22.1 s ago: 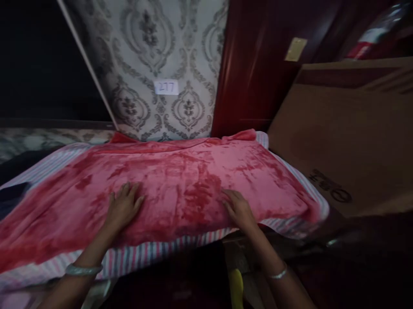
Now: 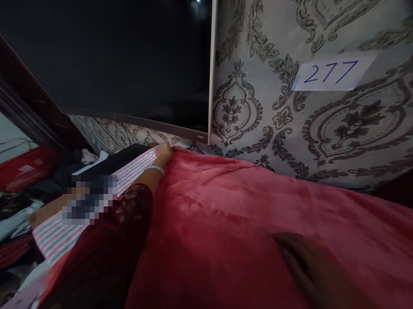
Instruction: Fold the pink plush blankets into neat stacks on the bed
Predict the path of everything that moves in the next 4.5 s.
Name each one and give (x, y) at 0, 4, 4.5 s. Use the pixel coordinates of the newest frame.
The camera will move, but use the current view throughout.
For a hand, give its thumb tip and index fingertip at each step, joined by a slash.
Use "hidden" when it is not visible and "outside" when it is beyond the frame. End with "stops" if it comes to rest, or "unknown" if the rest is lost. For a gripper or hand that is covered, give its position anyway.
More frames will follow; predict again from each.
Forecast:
large pink plush blanket: (271, 227) (282, 233) (282, 234)
right hand: (289, 249)/(276, 238) outside outside

